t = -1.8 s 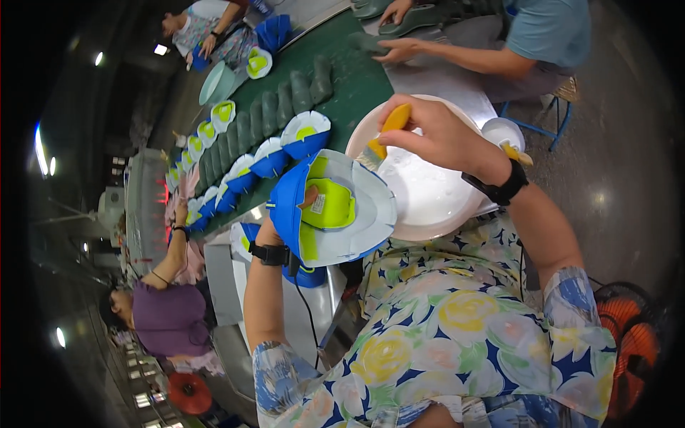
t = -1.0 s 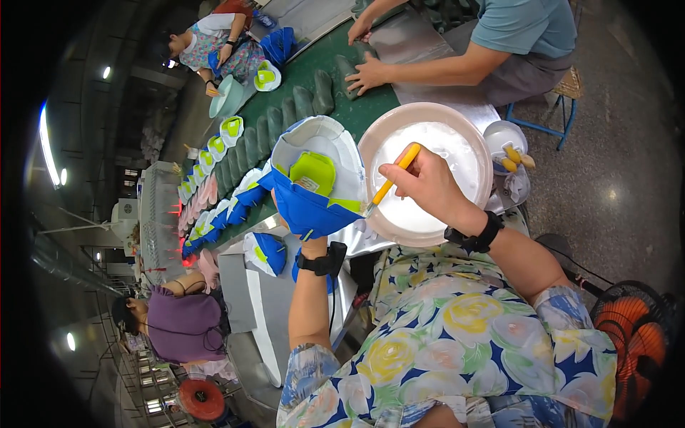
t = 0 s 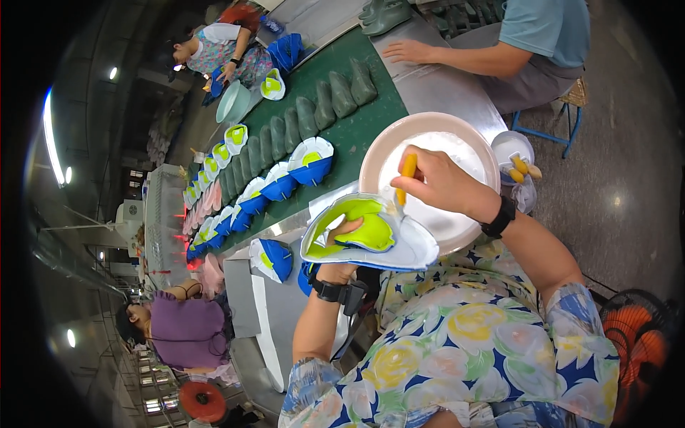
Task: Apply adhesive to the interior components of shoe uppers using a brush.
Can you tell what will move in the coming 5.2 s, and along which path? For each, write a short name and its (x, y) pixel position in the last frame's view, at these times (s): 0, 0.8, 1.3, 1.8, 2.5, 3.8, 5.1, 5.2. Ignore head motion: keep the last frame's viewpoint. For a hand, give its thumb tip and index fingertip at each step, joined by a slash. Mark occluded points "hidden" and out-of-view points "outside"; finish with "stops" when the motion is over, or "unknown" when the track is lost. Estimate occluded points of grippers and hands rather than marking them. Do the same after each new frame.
yellow-handled glue brush: (405, 182) (393, 177) (443, 173) (455, 175) (407, 219) (419, 180) (428, 176) (419, 169)
blue shoe upper with green lining: (366, 233) (365, 236) (330, 172) (333, 152) stops
blue shoe upper with green lining: (306, 278) (306, 278) (306, 278) (306, 278) (322, 273) (347, 178) (383, 219) (386, 219)
left hand: (357, 224)/(360, 208) (353, 213)/(349, 193) (321, 181)/(321, 174) (324, 205)/(322, 198) (318, 267)/(308, 260) (353, 181)/(367, 175) (352, 206)/(374, 199) (343, 210)/(364, 202)
right hand: (398, 182)/(408, 172) (390, 179)/(402, 164) (447, 162)/(452, 156) (454, 168)/(458, 163) (407, 229)/(407, 215) (411, 172)/(422, 172) (419, 182)/(426, 169) (418, 182)/(422, 169)

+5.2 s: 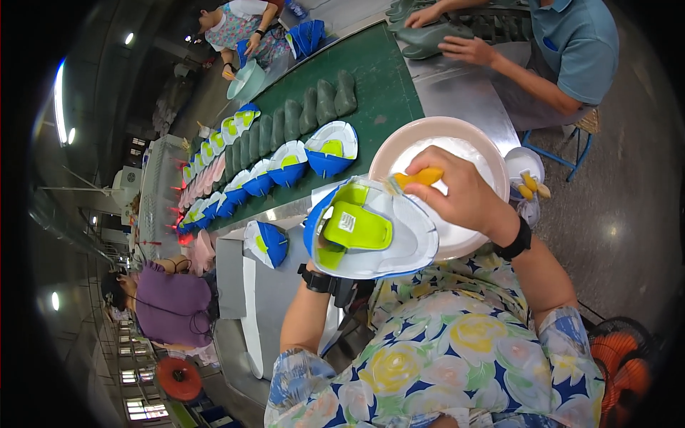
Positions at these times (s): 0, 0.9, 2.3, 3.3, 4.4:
yellow-handled glue brush: (412, 180) (390, 178) (455, 197) (418, 216) (441, 149)
blue shoe upper with green lining: (369, 229) (365, 229) (348, 140) stops
blue shoe upper with green lining: (267, 244) (267, 244) (270, 241) (313, 253) (358, 191)
left hand: (331, 210)/(354, 205) (320, 211)/(338, 197) (287, 229)/(269, 229) (314, 269)/(322, 255) (312, 172)/(327, 155)
right hand: (409, 193)/(415, 180) (394, 192)/(401, 173) (457, 185)/(460, 180) (415, 218)/(419, 204) (429, 152)/(442, 142)

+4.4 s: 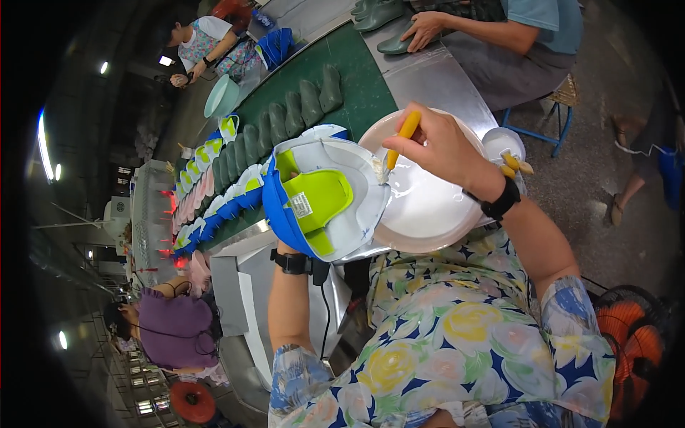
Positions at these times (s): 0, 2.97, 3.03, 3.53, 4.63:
yellow-handled glue brush: (399, 144) (391, 167) (398, 175) (434, 168) (437, 190)
blue shoe upper with green lining: (325, 198) hidden hidden (301, 185) (331, 145)
right hand: (386, 149)/(400, 136) (379, 171)/(394, 157) (387, 174)/(402, 162) (436, 157)/(443, 152) (435, 169)/(439, 170)

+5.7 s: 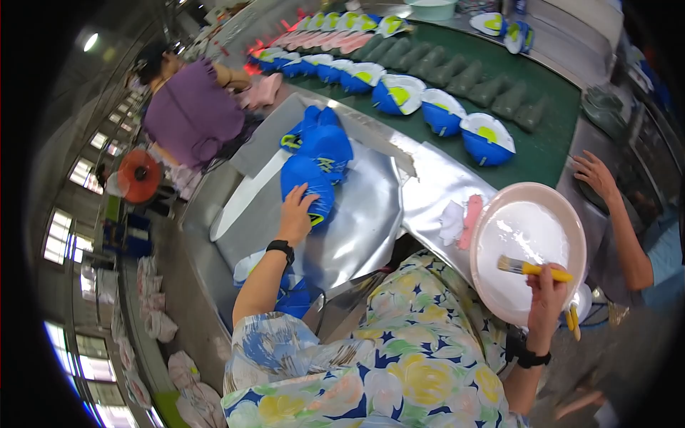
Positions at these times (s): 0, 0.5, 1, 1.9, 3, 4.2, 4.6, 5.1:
yellow-handled glue brush: (533, 270) (519, 248) (546, 255) (547, 252) (544, 251) (559, 255) (549, 259) (539, 282)
blue shoe upper with green lining: (307, 190) (311, 161) (465, 215) (511, 195) (488, 267) (484, 269) (486, 267) (485, 258)
left hand: (305, 215)/(317, 196) (291, 172)/(285, 144) (434, 165)/(448, 152) (496, 189)/(503, 165) (481, 238)/(494, 227) (472, 232)/(487, 230) (477, 221)/(489, 218) (452, 207)/(465, 201)
right hand: (548, 269)/(546, 265) (514, 250)/(521, 244) (542, 259)/(549, 252) (554, 247)/(550, 252) (533, 256)/(546, 251) (552, 262)/(563, 254) (545, 259)/(551, 254) (536, 287)/(544, 281)

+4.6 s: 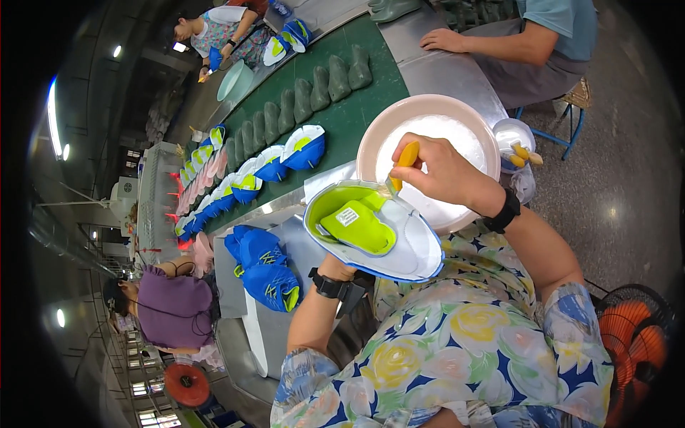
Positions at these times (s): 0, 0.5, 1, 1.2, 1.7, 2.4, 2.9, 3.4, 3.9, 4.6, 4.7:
yellow-handled glue brush: (402, 168) (397, 199) (414, 172) (396, 146) (436, 167) (451, 147) (467, 166) (458, 159) (418, 189) (434, 111) (455, 112)
blue shoe upper with green lining: (371, 230) (362, 226) (352, 224) (361, 230) (347, 220) (312, 169) (332, 127) stops
blue shoe upper with green lining: hidden hidden hidden hidden hidden hidden (275, 279) (282, 273) (269, 232) (383, 170) (387, 154)
left hand: (348, 204)/(359, 189) (320, 217)/(329, 201) (311, 215)/(317, 200) (315, 212)/(320, 198) (311, 219)/(313, 206) (302, 185)/(304, 179) (331, 144)/(321, 142) (299, 285)/(288, 270) (249, 240)/(239, 232) (337, 143)/(354, 137) (338, 136)/(355, 125)
right hand: (396, 173)/(401, 162) (406, 203)/(396, 195) (408, 182)/(415, 166) (390, 153)/(401, 139) (429, 173)/(435, 164) (454, 143)/(456, 133) (468, 161)/(469, 153) (459, 158)/(460, 152) (418, 200)/(418, 189) (435, 112)/(436, 102) (447, 111)/(452, 106)

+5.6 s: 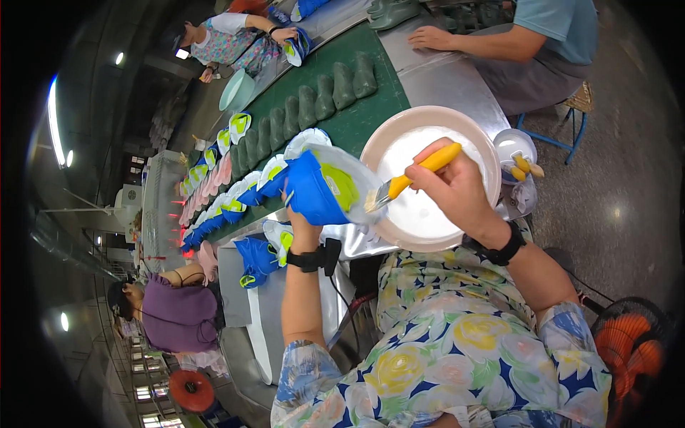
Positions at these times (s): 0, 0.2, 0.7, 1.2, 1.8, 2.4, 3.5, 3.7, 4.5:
yellow-handled glue brush: (412, 177) (412, 180) (402, 179) (409, 180) (417, 165) (455, 185) (432, 182) (433, 200) (431, 178)
blue shoe upper with green lining: (332, 187) (361, 228) (372, 241) (364, 236) (336, 215) (327, 137) (315, 148) stops
blue shoe upper with green lining: hidden hidden hidden hidden hidden hidden (318, 264) (325, 265) (335, 241)
left hand: (310, 184)/(311, 166) (335, 201)/(351, 187) (349, 209)/(365, 196) (328, 208)/(343, 196) (291, 204)/(307, 185) (328, 154)/(313, 152) (223, 279)/(211, 270) (315, 286)/(320, 263) (280, 237)/(271, 224)
right hand: (409, 173)/(415, 162) (409, 193)/(415, 171) (397, 183)/(402, 170) (408, 190)/(408, 178) (413, 169)/(419, 155) (460, 180)/(460, 171) (434, 174)/(434, 164) (433, 193)/(434, 186) (429, 181)/(431, 171)

